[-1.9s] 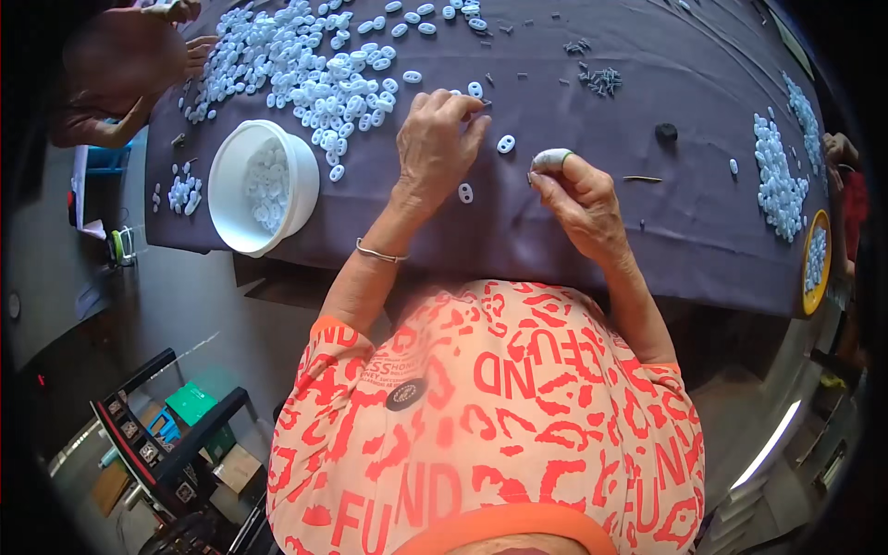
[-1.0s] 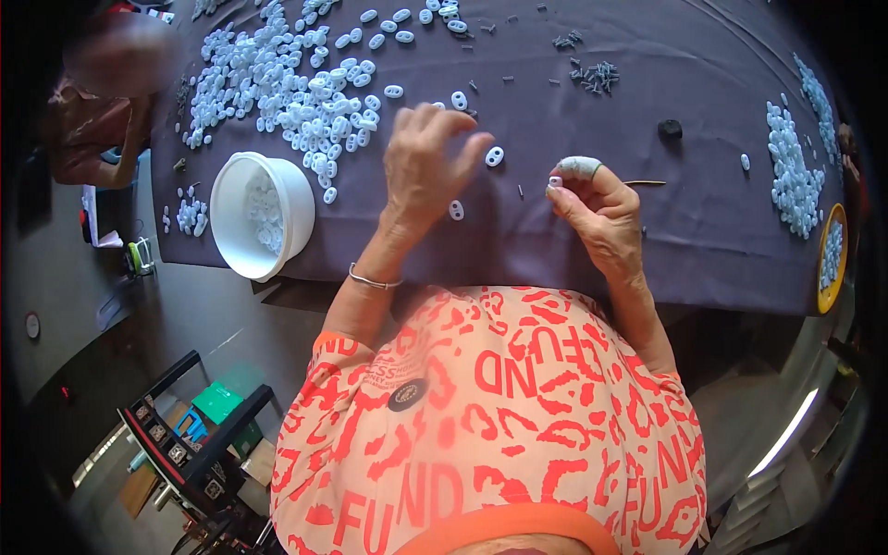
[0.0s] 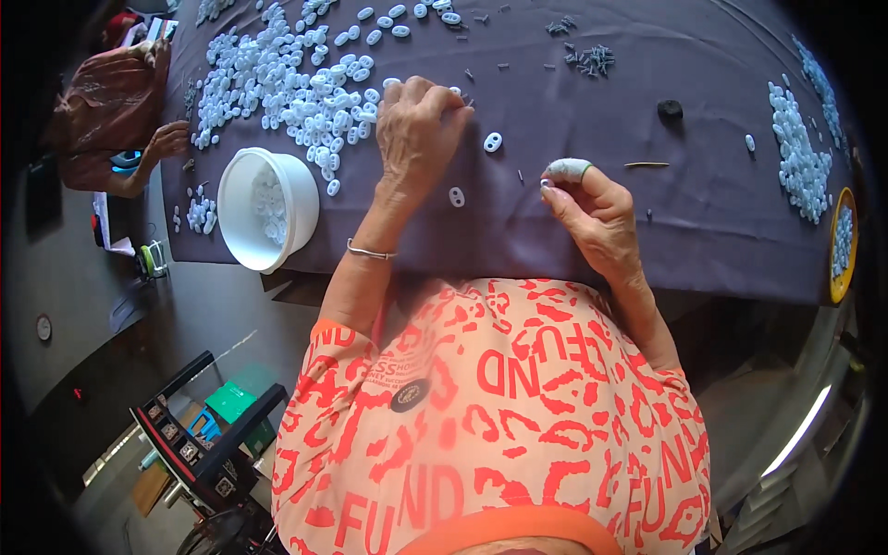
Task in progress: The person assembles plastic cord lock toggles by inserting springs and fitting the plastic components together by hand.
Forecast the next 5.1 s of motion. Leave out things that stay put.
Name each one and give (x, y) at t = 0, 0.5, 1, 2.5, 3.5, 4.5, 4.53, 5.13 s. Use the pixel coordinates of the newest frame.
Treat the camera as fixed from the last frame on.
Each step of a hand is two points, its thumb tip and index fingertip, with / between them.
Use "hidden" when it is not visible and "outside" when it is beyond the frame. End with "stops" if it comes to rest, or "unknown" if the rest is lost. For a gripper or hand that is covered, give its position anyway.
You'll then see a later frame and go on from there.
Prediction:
small white cord lock plunger: (547, 183) (532, 194) (525, 208) (497, 214) stops
small metal spring: (469, 101) (468, 128) (466, 204) (488, 216) (489, 211) hidden hidden hidden
left hand: (463, 111)/(456, 105) (463, 133)/(456, 127) (459, 205)/(450, 194) (484, 220)/(477, 201) (481, 217)/(483, 211) (482, 214)/(487, 217) (480, 212)/(486, 216) (486, 218)/(489, 220)
right hand: (547, 191)/(544, 175) (535, 205)/(536, 183) (539, 210)/(538, 206) (504, 218)/(503, 211) (504, 208)/(498, 209) (502, 212)/(497, 216) stops

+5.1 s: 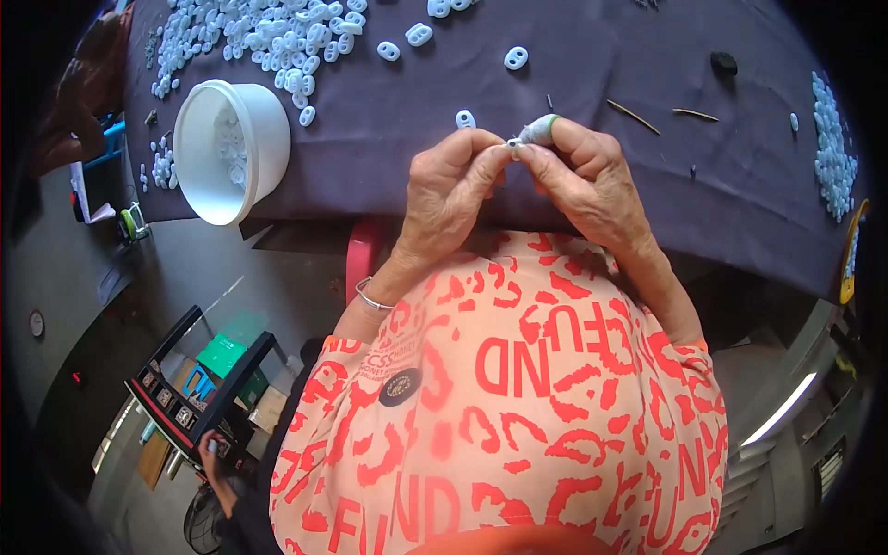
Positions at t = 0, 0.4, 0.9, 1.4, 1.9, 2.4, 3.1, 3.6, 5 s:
small white cord lock plunger: (515, 143) (522, 143) (524, 137) (519, 143) (512, 148) (509, 154) stops
white oval cord lock housing: (465, 121) (465, 121) (469, 121) (485, 152) (485, 157) (487, 161) (490, 164) stops
left hand: (502, 152)/(505, 155) (502, 161)/(494, 154) (470, 131)/(451, 116) (473, 154)/(474, 139) (475, 159)/(476, 144) (478, 161)/(479, 151) (477, 160)/(483, 154) (483, 161)/(486, 153) (488, 163)/(487, 151)
right hand: (524, 147)/(522, 154) (528, 148)/(526, 158) (531, 141)/(526, 150) (529, 147)/(524, 150) (521, 154)/(521, 155) (520, 161)/(527, 163) stops

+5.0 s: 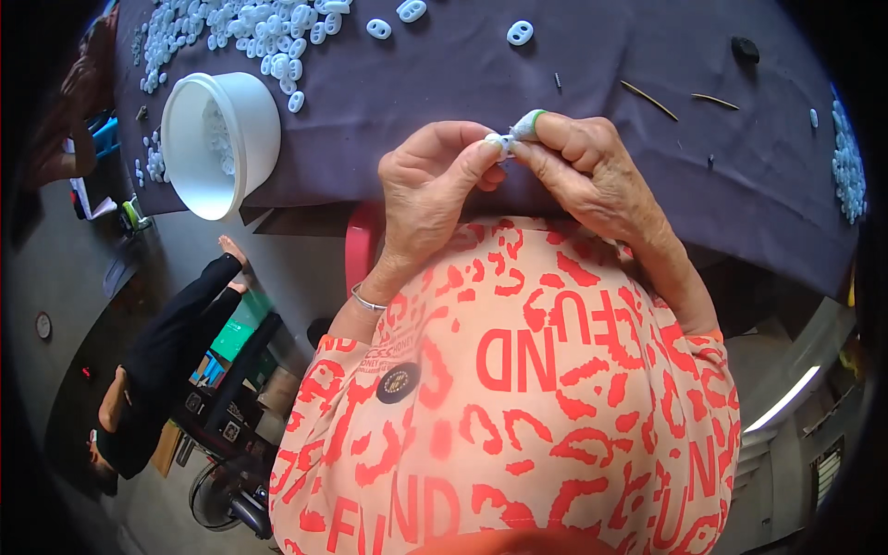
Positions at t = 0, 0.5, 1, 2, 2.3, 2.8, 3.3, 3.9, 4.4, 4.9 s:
white oval cord lock housing: (497, 144) (497, 137) (486, 118) (504, 130) (507, 136) (505, 142) (501, 140) (499, 142) (408, 137) hidden
left hand: (490, 145)/(489, 132) (490, 140)/(491, 129) (463, 120)/(472, 112) (480, 125)/(488, 124) (483, 131)/(496, 134) (488, 139)/(497, 140) (488, 142)/(497, 142) (487, 146)/(495, 143) (389, 137)/(392, 131) (199, 119)/(180, 112)
right hand: (521, 147)/(528, 150) (519, 138)/(525, 153) (507, 142)/(518, 122) (506, 149)/(523, 127) (509, 152)/(534, 143) (508, 156)/(532, 150) (504, 159)/(525, 154) (501, 161)/(522, 157) (547, 115)/(551, 95) (563, 26)/(570, 19)

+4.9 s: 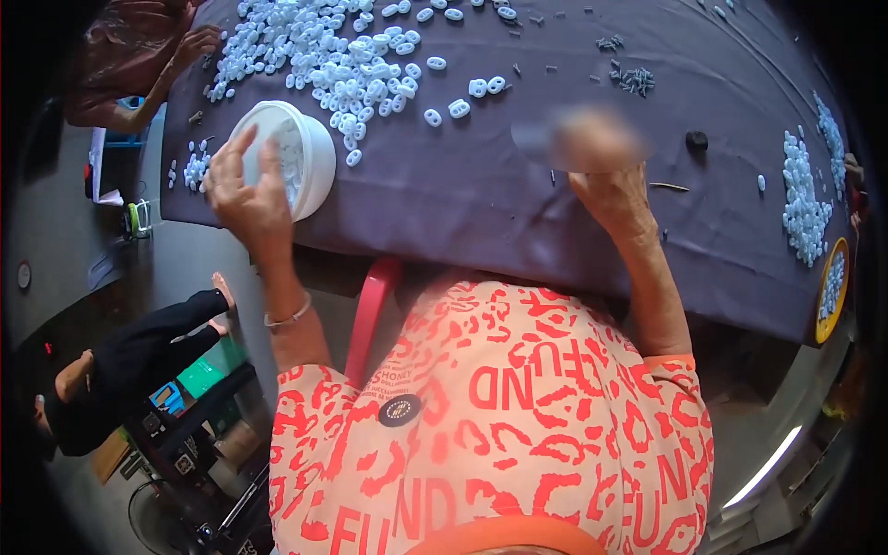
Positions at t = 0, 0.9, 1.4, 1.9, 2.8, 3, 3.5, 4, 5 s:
assembled white cord lock toggle: (459, 108) (459, 108) (459, 108) (434, 121) (262, 160) (268, 183) hidden hidden hidden
white oval cord lock toggle: (495, 85) (495, 85) (459, 129) (462, 108) (404, 83) hidden hidden hidden hidden
white oval cord lock housing: hidden hidden hidden hidden hidden (431, 97) (438, 91) (463, 100) (528, 138)
white oval cord lock toggle: hidden hidden hidden hidden hidden (393, 108) (396, 103) (431, 109) (443, 165)
left hand: (275, 139)/(262, 126) (476, 141)/(454, 102) (433, 156)/(417, 124) (441, 136)/(433, 123) (265, 160)/(272, 165) (286, 156)/(278, 157) (403, 101)/(390, 90) (402, 102)/(407, 104) (410, 142)/(435, 140)
right hand: (562, 134)/(567, 128) (530, 62)/(521, 51) (477, 139)/(475, 122) (479, 117)/(480, 112) (419, 91)/(417, 79) (440, 91)/(439, 85) (448, 101)/(446, 95) (467, 97)/(459, 87) (413, 70)/(415, 58)

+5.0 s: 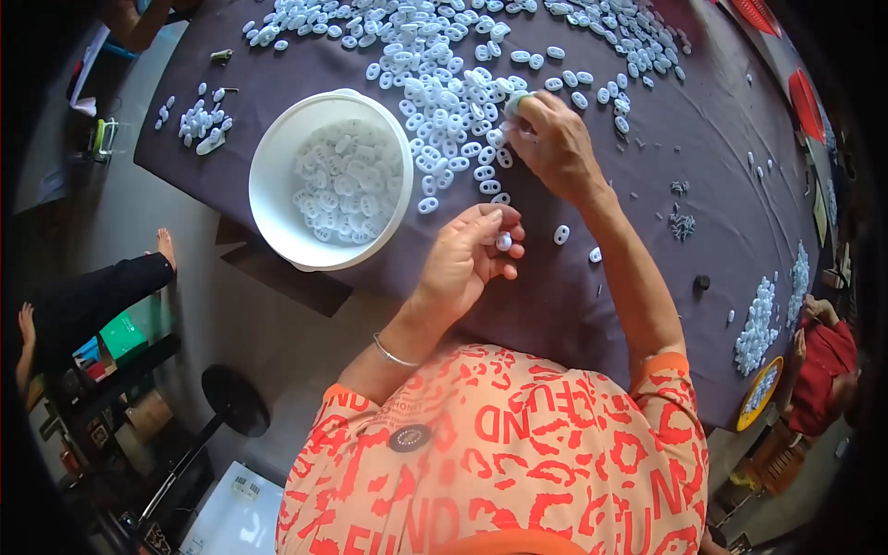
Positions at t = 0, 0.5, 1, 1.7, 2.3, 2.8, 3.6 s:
left hand: (489, 212)/(511, 219) (484, 210)/(503, 213) (493, 218)/(509, 221) (493, 222)/(509, 225) (497, 222)/(512, 225) (501, 222)/(514, 223) (505, 225)/(516, 239)
right hand: (508, 129)/(515, 118) (490, 105)/(491, 89) (558, 135)/(555, 119) (545, 137)/(540, 120) (508, 167)/(502, 143) (469, 134)/(471, 119) (464, 190)/(444, 178)

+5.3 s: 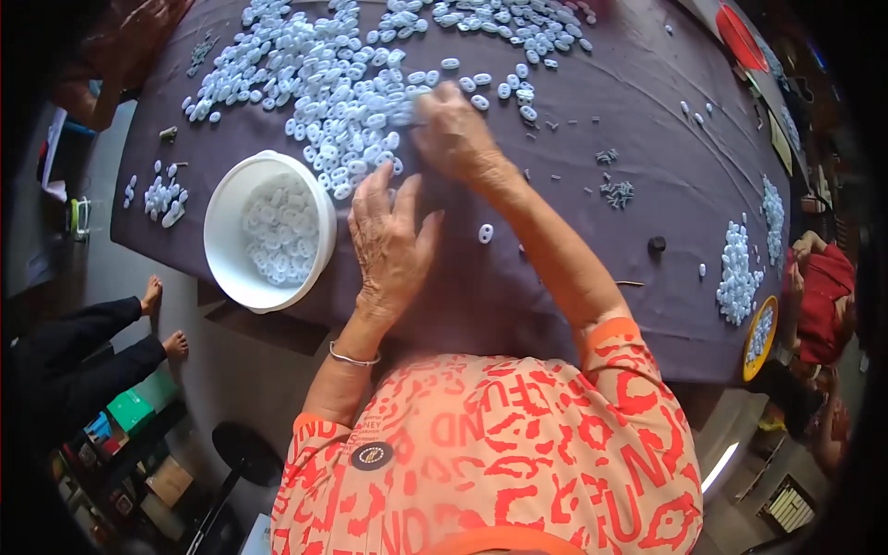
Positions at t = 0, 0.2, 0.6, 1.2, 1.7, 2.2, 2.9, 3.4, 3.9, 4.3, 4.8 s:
left hand: (435, 219)/(415, 178) (428, 193)/(410, 153) (504, 224)/(497, 194) (519, 202)/(514, 183) (513, 198)/(510, 180) (511, 193)/(504, 171) (501, 183)/(490, 195) (514, 179)/(499, 184) (482, 162)/(476, 153) (485, 170)/(479, 160) (531, 242)/(527, 229)
right hand: (426, 128)/(418, 93) (454, 108)/(442, 80) (515, 98)/(514, 88) (446, 105)/(434, 84) (442, 74)/(438, 63) (445, 100)/(441, 85) (510, 208)/(503, 192) (524, 189)/(522, 178) (587, 178)/(589, 170) (577, 133)/(578, 121) (551, 173)/(555, 164)

